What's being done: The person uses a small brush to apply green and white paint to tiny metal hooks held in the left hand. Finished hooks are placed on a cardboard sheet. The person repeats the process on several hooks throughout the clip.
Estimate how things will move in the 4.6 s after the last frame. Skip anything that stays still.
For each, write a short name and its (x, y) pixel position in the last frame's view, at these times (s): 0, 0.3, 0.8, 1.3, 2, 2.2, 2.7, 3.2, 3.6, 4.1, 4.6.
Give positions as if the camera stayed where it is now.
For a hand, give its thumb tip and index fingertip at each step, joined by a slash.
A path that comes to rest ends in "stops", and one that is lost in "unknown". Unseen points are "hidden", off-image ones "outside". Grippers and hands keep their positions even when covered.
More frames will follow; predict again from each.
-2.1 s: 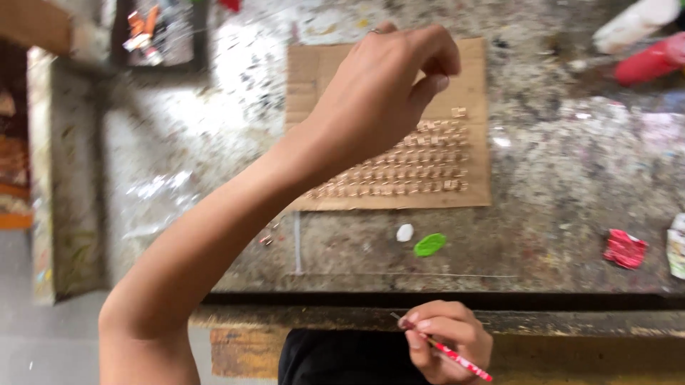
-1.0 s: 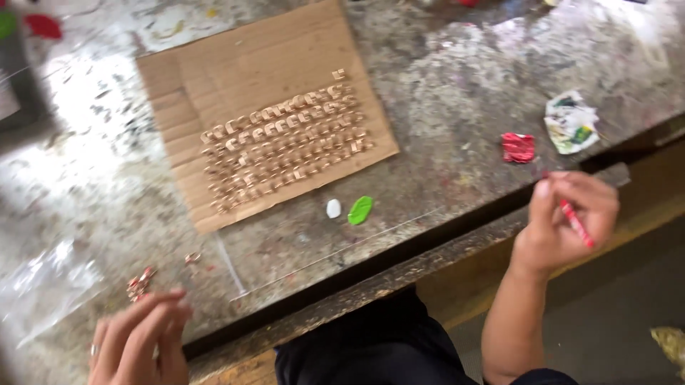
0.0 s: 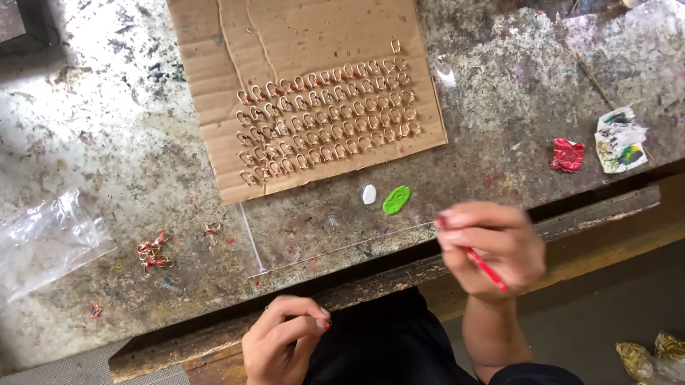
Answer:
thin red paintbrush: (472, 257) (454, 238) (449, 234) (446, 236) (371, 298) (361, 299) (354, 297) stops
small gold hook with red tip: (326, 323) (319, 314) (321, 313) (320, 301) (305, 293) stops
left hand: (321, 319)/(319, 327) (316, 312)/(311, 312) (317, 312)/(313, 314) (317, 301)/(314, 303) (297, 292)/(299, 292) (294, 292)/(296, 291) stops
right hand: (439, 243)/(451, 239) (425, 219)/(433, 222) (422, 214)/(429, 219) (418, 217)/(428, 221) (336, 298)/(346, 293) (323, 297)/(332, 295) stops

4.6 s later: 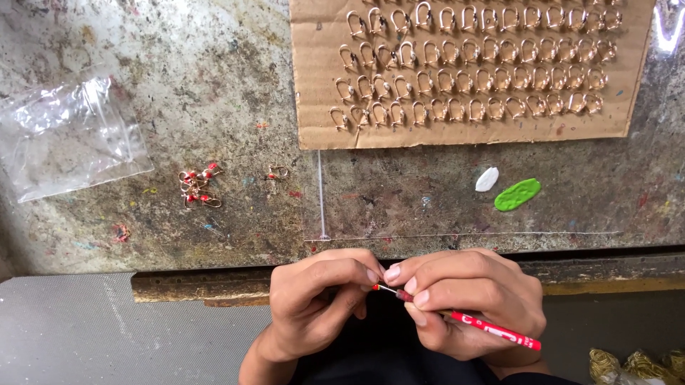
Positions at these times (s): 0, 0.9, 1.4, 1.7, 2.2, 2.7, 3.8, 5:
thin red paintbrush: (461, 317) (466, 322) (464, 320) (464, 319) (463, 320) (463, 320) (466, 325) (528, 336)
right hand: (415, 301)/(418, 301) (419, 312)/(423, 307) (416, 306)/(420, 302) (417, 307)/(422, 303) (418, 308)/(422, 305) (417, 307)/(423, 305) (422, 314)/(423, 313) unknown

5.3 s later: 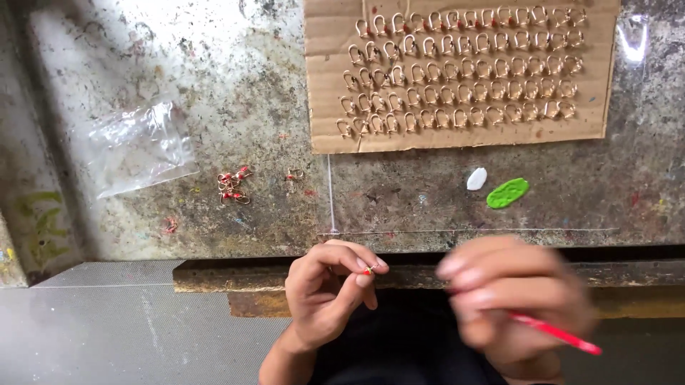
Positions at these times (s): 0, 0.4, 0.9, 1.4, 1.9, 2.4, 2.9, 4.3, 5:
thin red paintbrush: (519, 318) (446, 298) (441, 296) (441, 295) (440, 295) (440, 293) (450, 295) (440, 296) (440, 297)
right hand: (479, 309)/(477, 295) (397, 283)/(406, 286) (394, 281)/(402, 284) (395, 281)/(403, 283) (394, 282)/(403, 282) (394, 281)/(403, 280) (408, 285)/(420, 280) (394, 276)/(403, 285) (394, 278)/(403, 284)

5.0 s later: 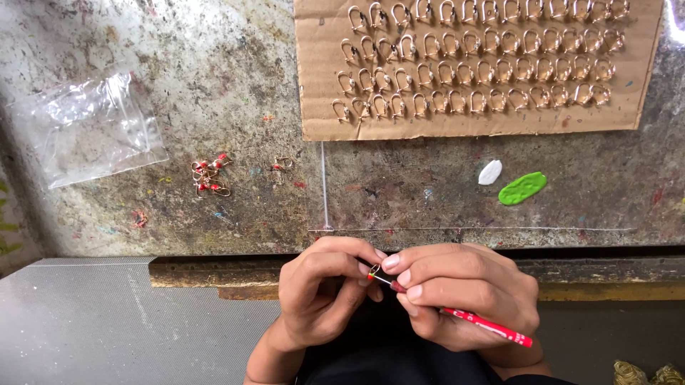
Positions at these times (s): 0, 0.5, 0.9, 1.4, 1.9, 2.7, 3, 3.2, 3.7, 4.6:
right hand: (401, 288)/(412, 295) (404, 290)/(412, 297) (403, 291)/(413, 297) (402, 289)/(413, 297) (402, 286)/(411, 294) (403, 287)/(414, 295) (407, 292)/(421, 294) (412, 295)/(426, 296) (404, 287)/(411, 295) (396, 288)/(404, 288)

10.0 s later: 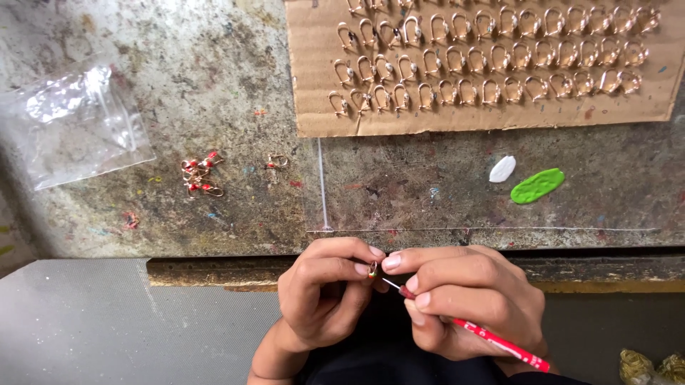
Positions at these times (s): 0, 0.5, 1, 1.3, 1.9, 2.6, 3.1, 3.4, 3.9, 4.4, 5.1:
thin red paintbrush: (467, 325) (473, 336) (472, 342) (484, 348) (462, 358) (462, 347) (450, 341) outside outside outside (607, 244)
small gold hook with red tip: (372, 269) (368, 281) (377, 302) (387, 316) (392, 324) (388, 325) (386, 318) (388, 322) (387, 310) (391, 309) (386, 291)
left hand: (366, 274)/(358, 273) (364, 283)/(354, 289) (379, 302)/(363, 307) (379, 310)/(373, 316) (380, 311)/(380, 319) (379, 313)/(378, 315) (377, 306)/(377, 309) (380, 312)/(378, 312) (380, 299)/(375, 302) (385, 299)/(381, 301) (377, 284)/(370, 285)
right hand: (411, 299)/(423, 303) (420, 306)/(433, 311) (419, 311)/(434, 317) (429, 318)/(442, 315) (426, 376)/(399, 307) (433, 370)/(407, 317) (436, 310)/(437, 276) (467, 345)/(444, 308) outside outside (551, 210)/(559, 213)

